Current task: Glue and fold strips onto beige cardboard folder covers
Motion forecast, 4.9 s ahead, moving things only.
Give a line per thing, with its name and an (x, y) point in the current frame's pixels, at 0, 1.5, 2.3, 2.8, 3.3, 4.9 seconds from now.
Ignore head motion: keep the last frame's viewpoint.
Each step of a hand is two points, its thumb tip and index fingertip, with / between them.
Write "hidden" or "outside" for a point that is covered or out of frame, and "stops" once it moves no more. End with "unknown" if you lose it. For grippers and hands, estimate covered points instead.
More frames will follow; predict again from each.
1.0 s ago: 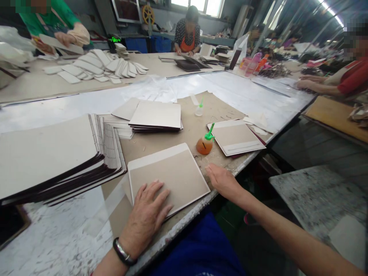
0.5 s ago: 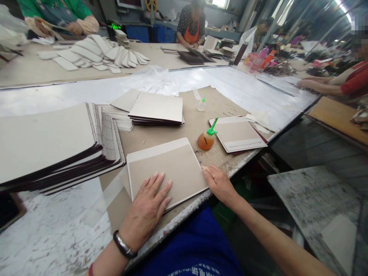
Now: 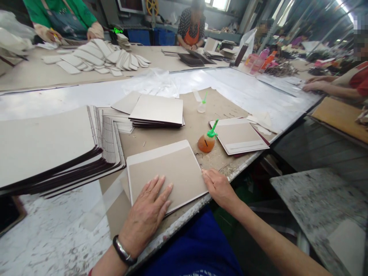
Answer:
beige and maroon folder cover: (166, 177) (166, 177) (166, 177) (166, 177) (168, 179) (143, 186)
left hand: (167, 202)/(172, 186) (167, 202)/(173, 187) (152, 176)/(151, 165) (168, 184)/(158, 165) (125, 202)/(125, 201) unknown
right hand: (205, 174)/(199, 178) (207, 166)/(200, 161) (165, 177)/(165, 160) (166, 175)/(163, 159) (204, 174)/(199, 169) (199, 150)/(195, 158)

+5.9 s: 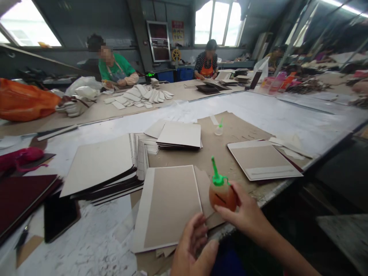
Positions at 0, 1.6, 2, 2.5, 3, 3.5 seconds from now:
amber glue bottle with green nozzle: (223, 195) (213, 164) (218, 172) (214, 163) (219, 173) (233, 208)
right hand: (218, 202)/(221, 184) (209, 169)/(211, 156) (214, 178)/(215, 163) (208, 168)/(212, 156) (214, 179)/(215, 165) (228, 217)/(224, 195)

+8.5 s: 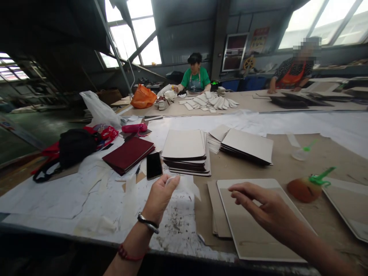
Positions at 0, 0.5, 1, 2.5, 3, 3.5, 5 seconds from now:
translucent white strip: (184, 184) (184, 162) (263, 222) hidden outside outside (239, 222)
left hand: (181, 175)/(177, 182) (189, 154)/(186, 158) (262, 212)/(254, 224) unknown
right hand: (235, 195)/(229, 193) (197, 187)/(187, 160) (275, 233)/(275, 223) (324, 250)/(318, 257) outside outside (242, 217)/(254, 227)

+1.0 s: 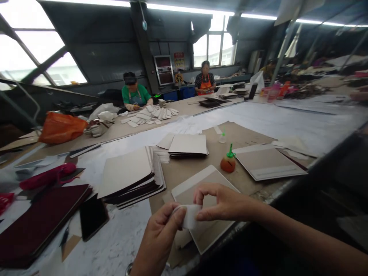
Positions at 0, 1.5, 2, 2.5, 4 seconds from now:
translucent white strip: (190, 216) hidden outside outside (190, 222)
right hand: (197, 221)/(199, 209) (239, 203)/(240, 210) outside/(215, 269) (212, 275)/(214, 275) (192, 215)/(202, 217)

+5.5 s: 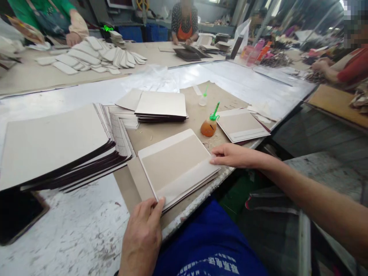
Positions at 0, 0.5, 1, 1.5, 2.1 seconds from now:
right hand: (209, 163)/(216, 166) (210, 162)/(214, 164) (210, 163)/(214, 165) (216, 159)/(217, 159) (218, 165)/(216, 167)

